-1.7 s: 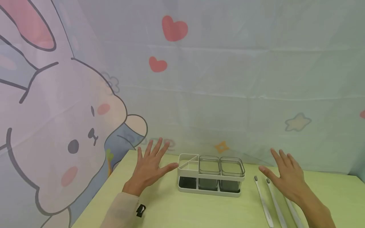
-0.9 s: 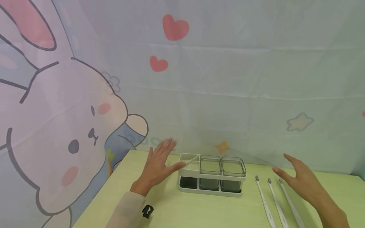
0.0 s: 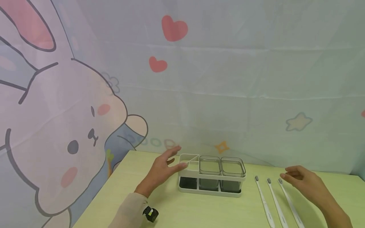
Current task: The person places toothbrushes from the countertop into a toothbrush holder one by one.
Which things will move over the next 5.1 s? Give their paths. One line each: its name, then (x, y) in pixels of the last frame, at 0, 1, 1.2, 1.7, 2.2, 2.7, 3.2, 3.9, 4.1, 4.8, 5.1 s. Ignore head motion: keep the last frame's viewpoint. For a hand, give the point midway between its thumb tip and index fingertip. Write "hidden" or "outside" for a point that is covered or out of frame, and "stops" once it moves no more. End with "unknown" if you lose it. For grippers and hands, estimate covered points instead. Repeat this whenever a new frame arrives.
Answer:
white toothbrush with gray bristles: (291, 205) (291, 205) (291, 205) (291, 205) (293, 201) (294, 198) (290, 186) (282, 169) (274, 165) (249, 156) (239, 154)
right hand: (276, 168) (276, 181) (275, 185) (275, 187) unknown

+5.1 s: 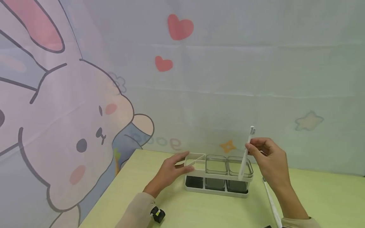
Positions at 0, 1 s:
white toothbrush with gray bristles: (246, 153) (218, 147)
right hand: (242, 143) (217, 137)

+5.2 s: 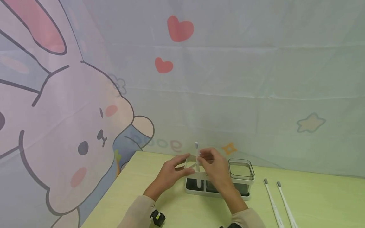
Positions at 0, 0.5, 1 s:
right hand: (197, 153) (206, 150) (227, 152)

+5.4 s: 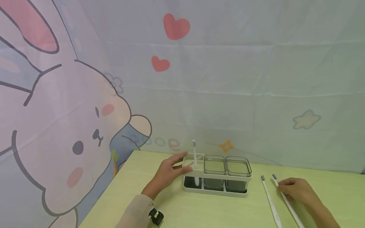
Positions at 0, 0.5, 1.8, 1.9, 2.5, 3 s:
white toothbrush with gray bristles: (287, 203) (287, 198) (277, 177) (275, 174) (255, 164) (237, 157)
right hand: (271, 181) (274, 173) (270, 158) (268, 156) (252, 147) (237, 143)

